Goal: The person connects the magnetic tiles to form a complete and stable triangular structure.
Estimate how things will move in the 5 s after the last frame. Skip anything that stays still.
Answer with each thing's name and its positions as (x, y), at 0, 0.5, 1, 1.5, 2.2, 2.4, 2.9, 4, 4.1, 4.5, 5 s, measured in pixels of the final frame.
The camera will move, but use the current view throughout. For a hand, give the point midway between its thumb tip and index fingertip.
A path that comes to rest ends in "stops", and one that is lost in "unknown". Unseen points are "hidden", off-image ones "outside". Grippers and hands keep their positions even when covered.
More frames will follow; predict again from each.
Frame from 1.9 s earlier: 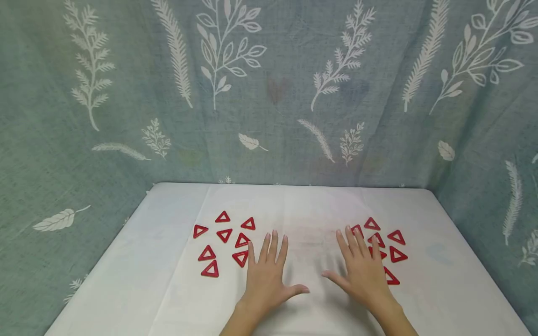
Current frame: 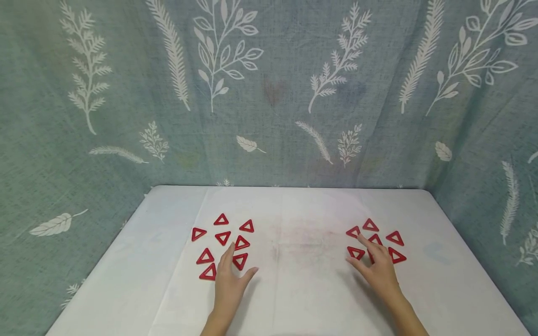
red and yellow triangular magnetic tile: (240, 261) (240, 261) (244, 263) (251, 266) (255, 269) (257, 269) (260, 269) (278, 265) (279, 265) (285, 264) (292, 264)
red and yellow triangular magnetic tile: (356, 254) (356, 254) (356, 253) (353, 257) (347, 264) (345, 265) (337, 264) (328, 265) (326, 265) (321, 264) (314, 264)
left hand: (236, 255) (232, 259) (236, 261) (244, 265) (249, 268) (250, 268) (253, 266) (270, 264) (271, 264) (277, 263) (285, 262)
right hand: (343, 246) (343, 252) (343, 252) (339, 257) (335, 264) (332, 264) (326, 263) (315, 263) (314, 263) (309, 263) (301, 263)

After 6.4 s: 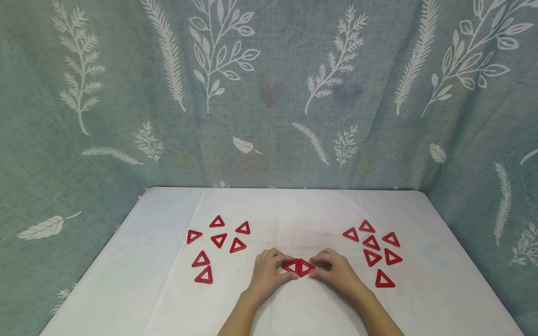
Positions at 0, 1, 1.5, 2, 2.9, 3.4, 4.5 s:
red and yellow triangular magnetic tile: (383, 280) (383, 280) (383, 280) (382, 280) (367, 282) (354, 281) (328, 273)
right hand: (298, 266) (344, 272) (367, 276) (371, 278) (355, 281) (342, 278) (316, 271)

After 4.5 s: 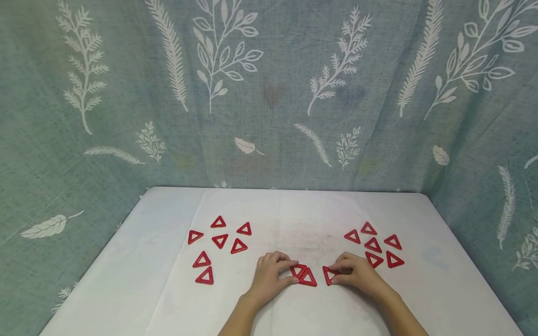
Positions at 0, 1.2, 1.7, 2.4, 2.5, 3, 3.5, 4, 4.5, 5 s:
red and yellow triangular magnetic tile: (330, 275) (318, 272) (318, 272) (318, 271) (318, 271) (316, 268) (314, 266) (314, 266) (314, 266) (313, 262)
right hand: (318, 273) (307, 271) (305, 272) (305, 271) (308, 269) (328, 266) (360, 261) (365, 260) (359, 259) (353, 263)

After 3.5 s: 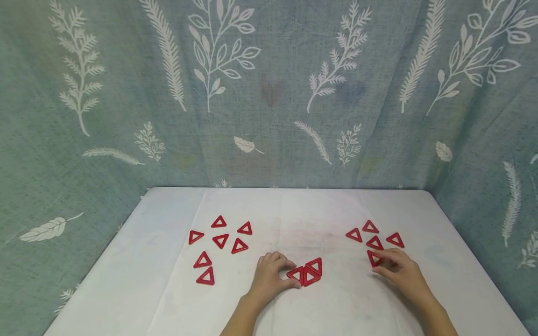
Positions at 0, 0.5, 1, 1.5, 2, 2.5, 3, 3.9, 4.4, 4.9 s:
red and yellow triangular magnetic tile: (309, 276) (309, 276) (310, 276) (309, 274) (308, 271) (309, 272) (308, 268) (309, 263) stops
red and yellow triangular magnetic tile: (315, 266) (315, 266) (315, 265) (314, 261) (312, 260) (311, 260) (309, 257) (309, 250) stops
red and yellow triangular magnetic tile: (375, 259) (375, 259) (373, 259) (369, 262) (364, 266) (359, 266) (348, 268) (330, 270) (325, 269) (321, 269)
left hand: (289, 275) (291, 274) (291, 275) (290, 272) (290, 271) (289, 270) (290, 268) (292, 265) stops
right hand: (362, 260) (367, 259) (361, 258) (354, 262) (350, 265) (346, 265) (336, 268) (319, 269) (313, 269) (310, 268)

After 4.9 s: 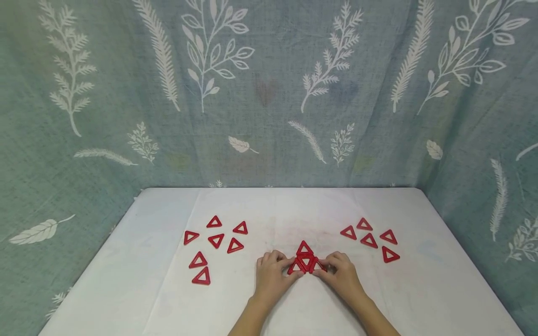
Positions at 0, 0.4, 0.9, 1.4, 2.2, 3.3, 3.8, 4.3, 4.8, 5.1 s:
red and yellow triangular magnetic tile: (296, 267) (299, 270) (297, 285) (299, 285) (299, 284) (304, 282) (303, 281) (307, 280) (313, 280) (319, 276)
red and yellow triangular magnetic tile: (306, 262) (306, 264) (303, 273) (303, 272) (302, 271) (303, 268) (303, 268) (306, 268) (309, 270) (312, 271)
red and yellow triangular magnetic tile: (304, 249) (302, 252) (296, 262) (294, 262) (293, 259) (299, 263) (300, 262) (301, 263) (302, 270) (304, 272)
right hand: (305, 267) (306, 267) (305, 272) (305, 269) (306, 268) (302, 265) (299, 266) (296, 272) (299, 273) (305, 275)

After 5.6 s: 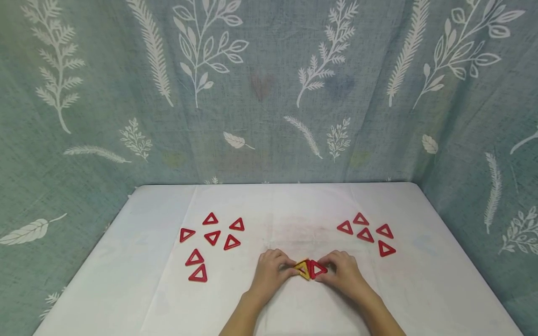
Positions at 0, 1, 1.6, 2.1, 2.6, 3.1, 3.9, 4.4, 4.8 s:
red and yellow triangular magnetic tile: (318, 270) (314, 267) (309, 268) (308, 265) (305, 258) (302, 246) (300, 227) (295, 214) (295, 209)
red and yellow triangular magnetic tile: (303, 270) (303, 270) (304, 270) (304, 268) (301, 262) (299, 250) (296, 229) (292, 217) (291, 212)
red and yellow triangular magnetic tile: hidden hidden (302, 263) (300, 262) (297, 256) (296, 245) (294, 226) (290, 213) (289, 208)
left hand: (287, 268) (287, 269) (289, 269) (288, 269) (286, 263) (283, 252) (281, 232) (276, 219) (275, 215)
right hand: (306, 270) (305, 266) (300, 265) (299, 268) (297, 263) (294, 252) (291, 231) (288, 217) (288, 214)

